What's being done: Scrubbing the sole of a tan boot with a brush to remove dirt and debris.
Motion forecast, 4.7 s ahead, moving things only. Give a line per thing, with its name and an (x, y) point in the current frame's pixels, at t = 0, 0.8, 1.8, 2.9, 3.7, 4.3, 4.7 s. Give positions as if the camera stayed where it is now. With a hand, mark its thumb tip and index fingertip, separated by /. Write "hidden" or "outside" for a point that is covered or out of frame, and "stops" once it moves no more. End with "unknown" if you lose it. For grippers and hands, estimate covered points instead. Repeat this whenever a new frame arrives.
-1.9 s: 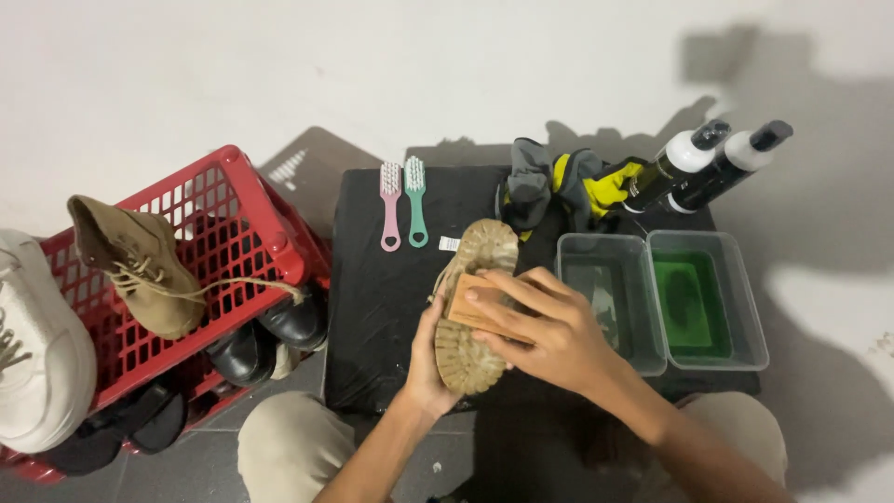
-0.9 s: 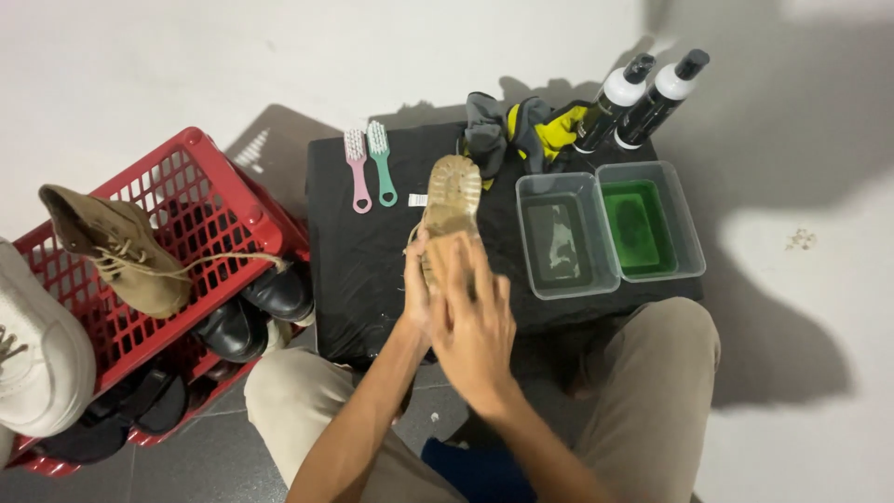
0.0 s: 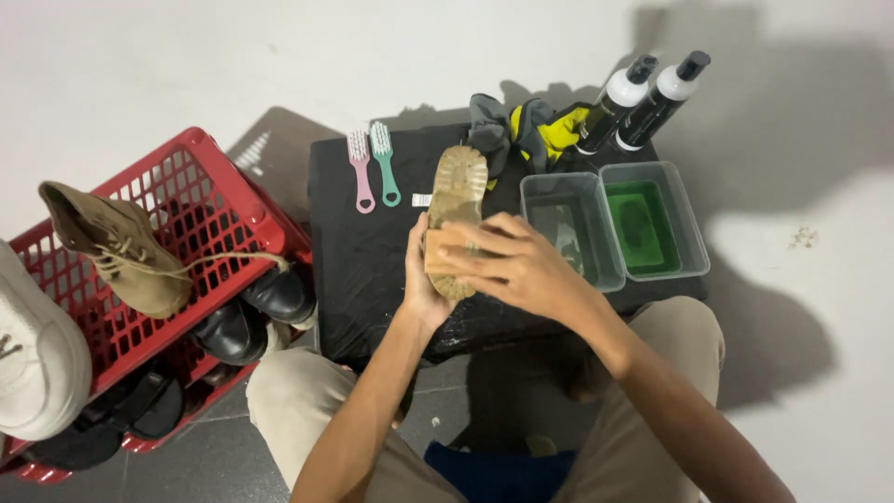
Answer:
tan boot: (457, 222) (447, 212) (453, 219) (427, 207) (440, 217) (446, 219) (451, 236)
wooden scrub brush: (458, 254) (444, 230) (479, 201) (445, 269) (453, 248) (465, 250) (475, 196)
left hand: (424, 216)/(465, 218) (412, 206)/(455, 209) (412, 193)/(455, 189) (388, 198)/(419, 186) (399, 203)/(412, 183) (410, 210)/(422, 191) (416, 221)/(452, 220)
right hand: (458, 276)/(444, 256) (434, 258)/(430, 235) (468, 219)/(468, 197) (452, 293)/(439, 276) (445, 266)/(442, 244) (462, 265)/(457, 238) (466, 211)/(467, 187)

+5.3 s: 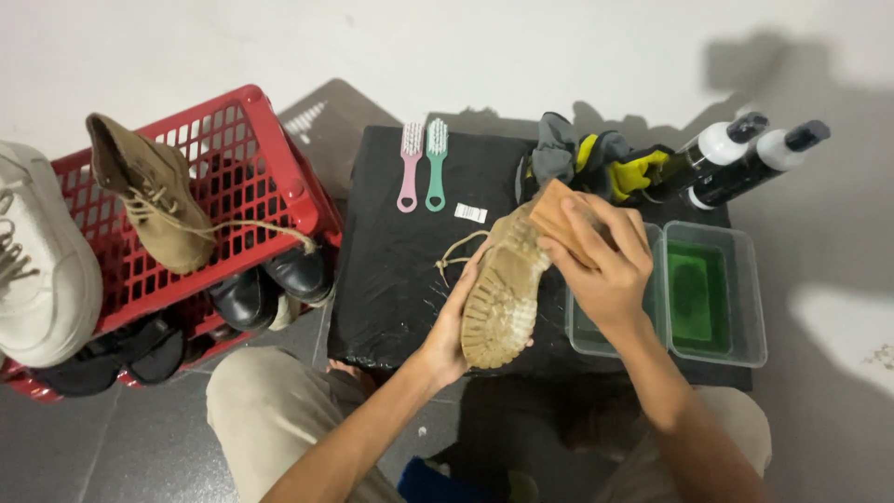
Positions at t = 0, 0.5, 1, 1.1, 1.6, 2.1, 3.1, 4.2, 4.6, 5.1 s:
tan boot: (508, 279) (521, 274) (522, 276) (527, 270) (528, 275) (522, 284) (534, 295) (528, 294) stops
wooden scrub brush: (568, 224) (571, 224) (555, 235) (593, 215) (582, 222) (570, 234) (590, 249) (585, 242) (575, 245) (540, 266)
left hand: (476, 261)/(491, 239) (503, 268)/(501, 232) (499, 267)/(503, 236) (505, 267)/(508, 234) (506, 273)/(511, 235) (501, 275)/(515, 241) (520, 303)/(526, 252) (507, 297)/(519, 254) (507, 297)/(520, 254) (499, 296)/(516, 278)
right hand: (545, 230)/(562, 196) (550, 230)/(568, 204) (547, 243)/(554, 226) (571, 221)/(588, 192) (558, 235)/(582, 205) (545, 247)/(568, 218) (559, 265)/(589, 244) (570, 248)/(591, 230) (559, 256)/(583, 237) (523, 279)/(543, 260)

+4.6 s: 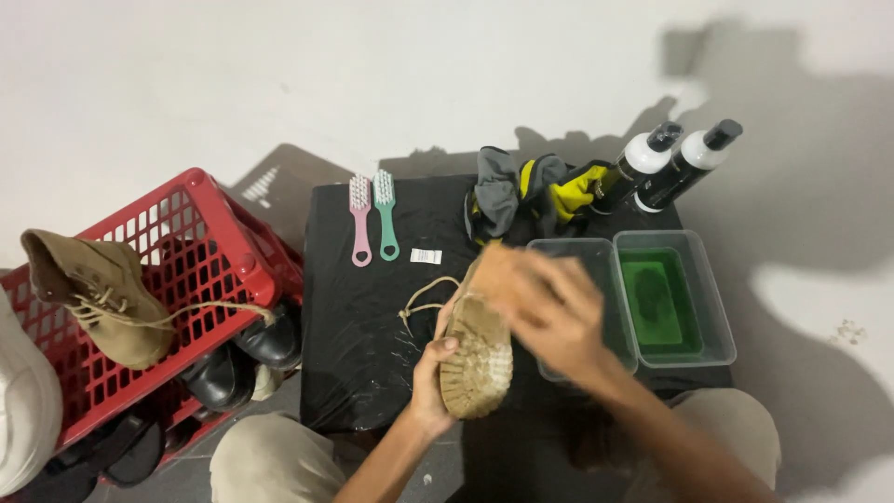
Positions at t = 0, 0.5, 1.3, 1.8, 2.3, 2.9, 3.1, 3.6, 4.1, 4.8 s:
tan boot: (478, 333) (476, 330) (463, 314) (462, 310) (459, 312) (455, 314) (451, 308) (448, 315) (447, 311) (437, 309)
wooden scrub brush: (508, 281) (480, 305) (486, 296) (496, 284) (491, 288) (493, 278) (482, 291) (461, 349) (432, 373) (427, 371)
left hand: (454, 340)/(468, 292) (451, 339)/(470, 316) (432, 323)/(453, 285) (429, 321)/(444, 270) (422, 312)/(444, 284) (429, 311)/(442, 279) (421, 301)/(438, 273) (418, 295)/(432, 266) (411, 292)/(423, 266) (405, 300)/(422, 267)
right hand: (497, 293)/(513, 273) (466, 321)/(480, 301) (469, 317)/(482, 283) (487, 297)/(494, 278) (485, 299)/(484, 277) (485, 289)/(487, 270) (475, 303)/(475, 282) (449, 366)/(452, 339) (421, 382)/(426, 355) (418, 389)/(424, 362)

